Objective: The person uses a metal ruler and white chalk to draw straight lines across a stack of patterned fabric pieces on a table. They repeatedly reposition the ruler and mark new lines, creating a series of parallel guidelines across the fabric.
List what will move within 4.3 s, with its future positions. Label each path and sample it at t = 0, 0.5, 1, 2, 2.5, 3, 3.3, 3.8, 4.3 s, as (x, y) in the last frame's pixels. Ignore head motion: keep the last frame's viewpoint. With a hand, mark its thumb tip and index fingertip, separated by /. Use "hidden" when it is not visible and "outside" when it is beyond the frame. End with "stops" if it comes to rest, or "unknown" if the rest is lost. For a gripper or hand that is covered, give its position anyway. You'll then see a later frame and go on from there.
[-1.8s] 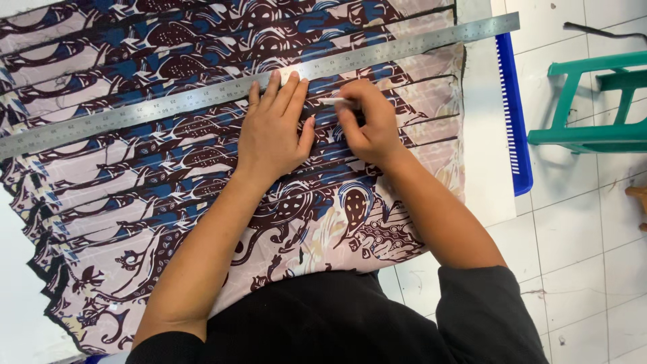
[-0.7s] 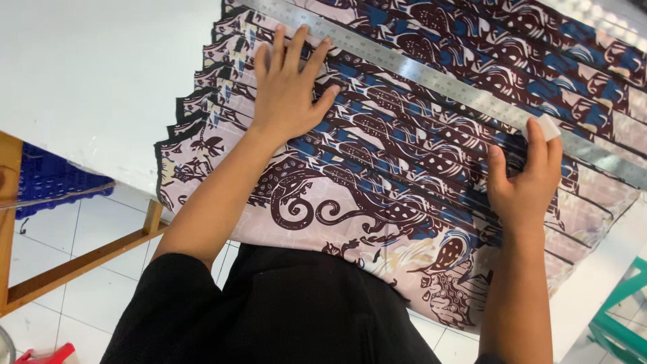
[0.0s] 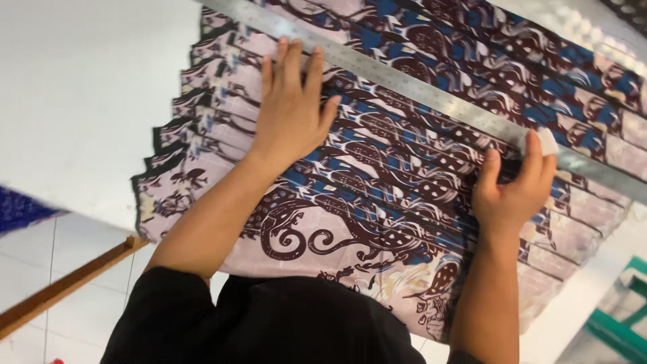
long metal ruler: (379, 74) (441, 100) (455, 106) (454, 104) (444, 98) (442, 94) (446, 92) (409, 75) (406, 75)
left hand: (337, 97)/(314, 49) (355, 114)/(336, 65) (355, 116)/(336, 68) (350, 116)/(337, 66) (357, 112)/(338, 65) (352, 112)/(334, 64) (359, 107)/(336, 60) (359, 101)/(334, 47) (355, 102)/(329, 51)
right hand: (491, 151)/(530, 134) (485, 166)/(534, 137) (485, 164)/(536, 137) (483, 164)/(534, 136) (485, 163)/(536, 135) (492, 161)/(542, 133) (493, 157)/(542, 129) stops

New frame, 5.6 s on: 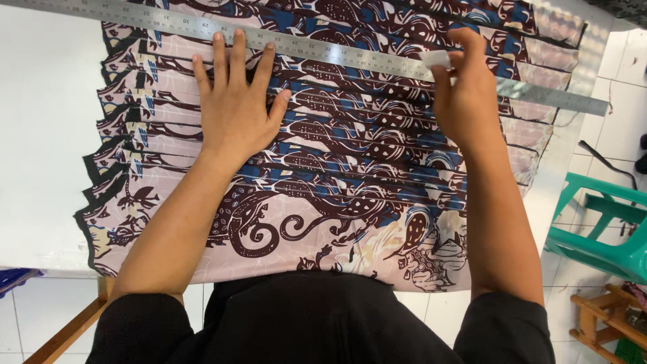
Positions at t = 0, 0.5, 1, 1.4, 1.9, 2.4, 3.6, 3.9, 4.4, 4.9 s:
long metal ruler: (295, 47) (279, 45) (296, 46) (304, 49) (294, 46) (283, 36) (283, 31) (302, 35) (344, 50) (352, 55)
white tailor's chalk: (436, 60) (415, 55) (411, 64) (411, 62) (387, 45) (341, 30) outside (356, 28) (398, 44) (514, 80)
left hand: (286, 93)/(268, 46) (284, 92)/(266, 45) (287, 88)/(274, 43) (363, 102)/(349, 55) (362, 104)/(348, 53) (361, 102)/(347, 53) (362, 104)/(348, 45) (369, 105)/(357, 48) (377, 112)/(369, 59) (379, 114)/(374, 58)
right hand: (439, 69)/(445, 48) (417, 58)/(418, 52) (408, 67)/(413, 61) (407, 65)/(413, 58) (390, 46)/(390, 39) (343, 35)/(342, 24) outside (367, 33)/(357, 9) (410, 53)/(398, 36) (523, 87)/(521, 79)

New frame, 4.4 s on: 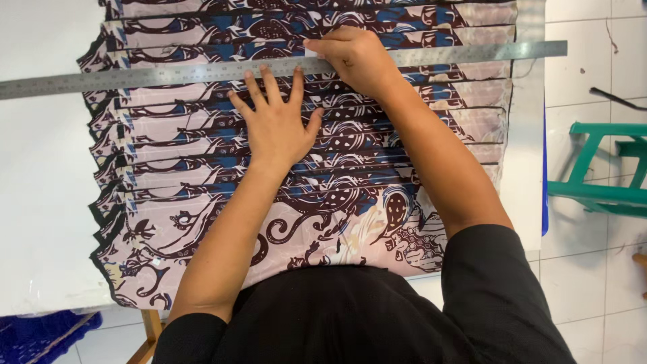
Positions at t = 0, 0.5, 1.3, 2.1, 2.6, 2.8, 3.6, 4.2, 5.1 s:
white tailor's chalk: (312, 49) (434, 45) (582, 39) (377, 73) (373, 72) (372, 75) stops
right hand: (328, 52)/(308, 42) (446, 48)/(438, 42) (580, 50)/(587, 29) (379, 75)/(378, 66) (376, 74)/(376, 64) (377, 76)/(376, 66) (374, 77)/(374, 69) stops

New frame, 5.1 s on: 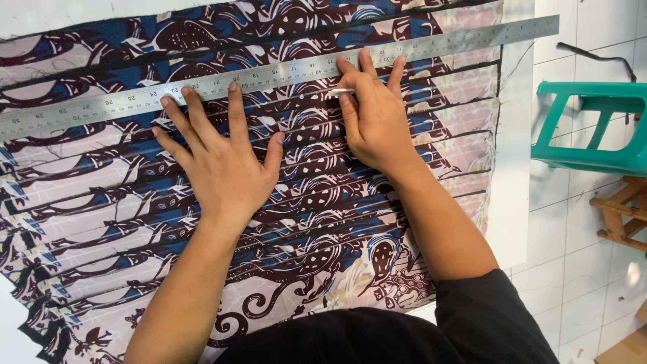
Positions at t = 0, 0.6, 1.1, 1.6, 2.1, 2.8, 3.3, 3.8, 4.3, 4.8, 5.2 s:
long metal ruler: (214, 87) (214, 84) (186, 79) (178, 71) (175, 73) (173, 73) (205, 79) (215, 76) (214, 74) (200, 77) (185, 79)
white tailor's chalk: (341, 92) (342, 90) (338, 82) (337, 70) (333, 74) (332, 69) (342, 78) (346, 80) (347, 76) (356, 71) (271, 49)
left hand: (278, 132)/(231, 87) (277, 132)/(229, 84) (267, 129)/(193, 82) (257, 129)/(180, 83) (258, 130)/(181, 85) (259, 124)/(183, 77) (275, 125)/(224, 76) (280, 123)/(231, 77) (280, 122)/(231, 74) (275, 123)/(244, 73) (268, 126)/(234, 76)
right hand: (345, 93)/(342, 82) (346, 90)/(343, 73) (341, 81)/(338, 72) (345, 73)/(344, 68) (339, 72)/(339, 67) (335, 70)/(332, 61) (346, 79)/(343, 70) (350, 81)/(348, 63) (350, 79)/(348, 67) (359, 71)/(359, 60) (273, 54)/(265, 38)

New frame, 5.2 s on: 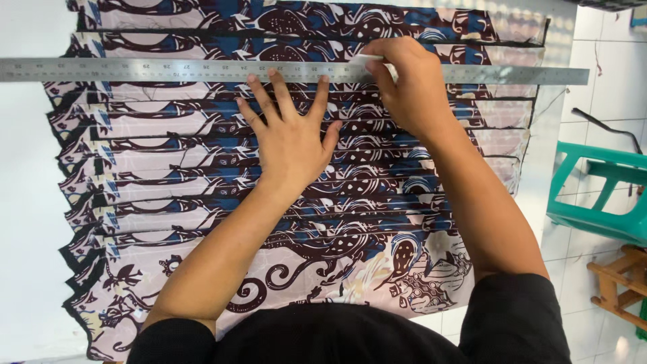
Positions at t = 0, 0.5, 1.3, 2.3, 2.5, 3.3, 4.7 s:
long metal ruler: (286, 72) (287, 72) (293, 75) (280, 64) (280, 64) (307, 64) (294, 64)
white tailor's chalk: (367, 59) (336, 57) (542, 68) (354, 48) (329, 48) hidden (396, 81)
left hand: (337, 122)/(324, 77) (338, 123)/(324, 77) (341, 121)/(325, 80) (335, 115)/(314, 66) (333, 115)/(313, 65) (312, 115)/(291, 81) (340, 110)/(327, 65)
right hand: (366, 63)/(366, 49) (345, 60)/(338, 50) (548, 77)/(547, 70) (358, 53)/(353, 42) (332, 50)/(327, 40) (27, 32)/(43, 19) (396, 82)/(401, 73)

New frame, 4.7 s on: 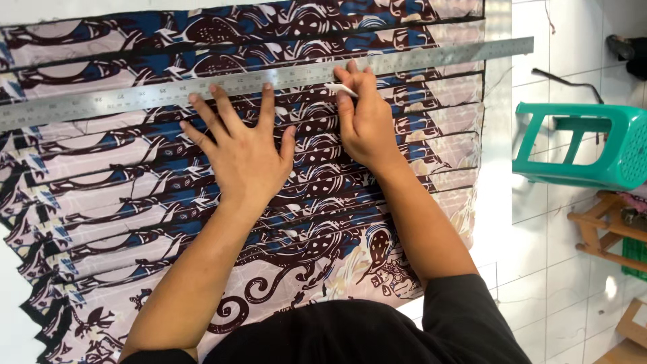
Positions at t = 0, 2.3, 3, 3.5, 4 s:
long metal ruler: (233, 85) hidden (366, 67) stops
white tailor's chalk: (342, 90) (382, 141) (421, 182) (414, 177) (379, 72)
stack of patterned fabric pieces: (263, 177) (263, 177) (241, 196) (259, 190) (251, 183)
left hand: (289, 127)/(267, 82) (147, 280)/(117, 261) (65, 313)/(60, 318) (75, 293)/(65, 279) (215, 160)/(192, 124)
right hand: (342, 91)/(346, 80) (387, 150)/(385, 140) (425, 186)/(428, 181) (417, 179)/(420, 175) (384, 76)/(388, 71)

